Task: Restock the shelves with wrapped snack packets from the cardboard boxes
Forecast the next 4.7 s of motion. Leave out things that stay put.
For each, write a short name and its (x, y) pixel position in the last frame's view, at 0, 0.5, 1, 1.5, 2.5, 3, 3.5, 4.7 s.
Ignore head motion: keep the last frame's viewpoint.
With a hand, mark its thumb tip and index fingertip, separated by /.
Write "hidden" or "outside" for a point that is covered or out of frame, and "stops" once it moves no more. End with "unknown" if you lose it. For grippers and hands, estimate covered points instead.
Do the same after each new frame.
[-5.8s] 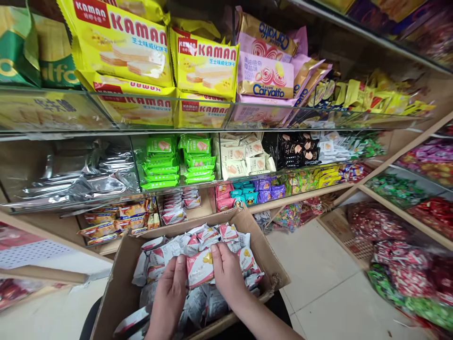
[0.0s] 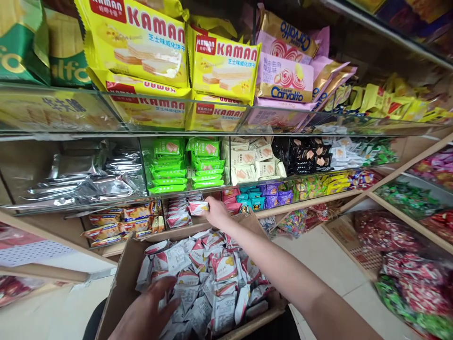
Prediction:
white and red snack packet: hidden hidden hidden (206, 274) (207, 279) (209, 299) (203, 293) hidden

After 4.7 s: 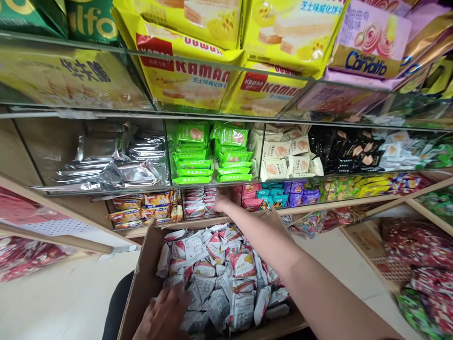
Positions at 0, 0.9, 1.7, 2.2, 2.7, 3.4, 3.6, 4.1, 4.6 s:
white and red snack packet: hidden (238, 275) (235, 285) (232, 285) (233, 286) (232, 291) (234, 294) (239, 304) (226, 284)
left hand: (173, 334)/(191, 296) (235, 264)/(225, 246) (230, 275)/(219, 259) (223, 271)/(218, 285) (221, 270)/(215, 281) unknown

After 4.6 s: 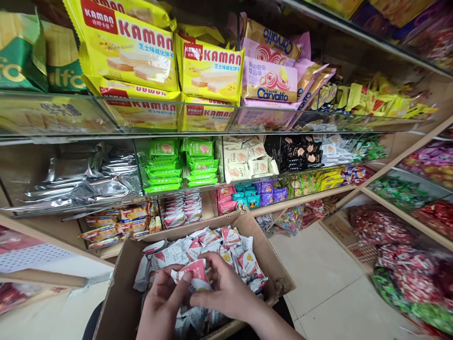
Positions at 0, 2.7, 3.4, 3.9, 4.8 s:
white and red snack packet: hidden (171, 304) (201, 284) (208, 282) (205, 286)
left hand: (190, 274)/(185, 269) (163, 298)/(170, 280) (198, 265)/(197, 259) (200, 271)/(194, 271) (191, 272)/(188, 279)
right hand: (195, 293)/(199, 261) (205, 275)/(202, 263) (205, 259)/(208, 269) (224, 245)/(218, 263) (225, 240)/(211, 254)

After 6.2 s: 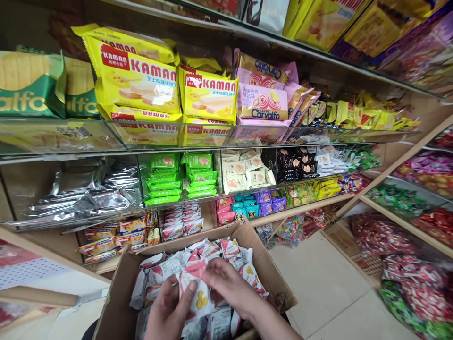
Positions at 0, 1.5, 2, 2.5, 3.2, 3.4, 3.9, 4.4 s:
white and red snack packet: hidden hidden hidden (202, 301) (201, 285) (202, 301) (193, 299) (195, 294)
left hand: (197, 283)/(188, 276) (153, 247)/(157, 246) (161, 265)/(164, 263) (187, 320)/(189, 320) (189, 273)/(192, 269) (203, 278)/(203, 278) (177, 272)/(179, 292) (174, 272)/(184, 276)

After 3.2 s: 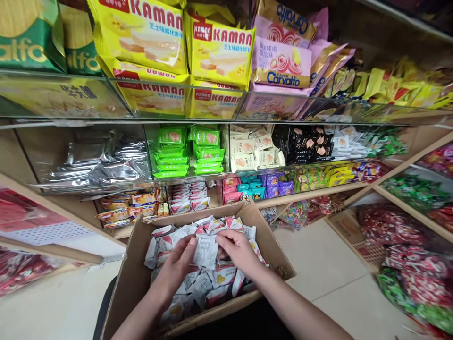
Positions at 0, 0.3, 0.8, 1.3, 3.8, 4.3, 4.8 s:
white and red snack packet: (206, 251) (207, 264) (198, 262) (200, 257) hidden hidden hidden
left hand: (195, 240)/(198, 238) (207, 245)/(208, 246) (183, 238)/(185, 255) (181, 238)/(191, 243) unknown
right hand: (217, 238)/(214, 245) (208, 242)/(212, 250) (213, 242)/(213, 256) (212, 250)/(209, 252) (206, 181)/(210, 181) (202, 195)/(203, 196) (224, 274)/(224, 270)

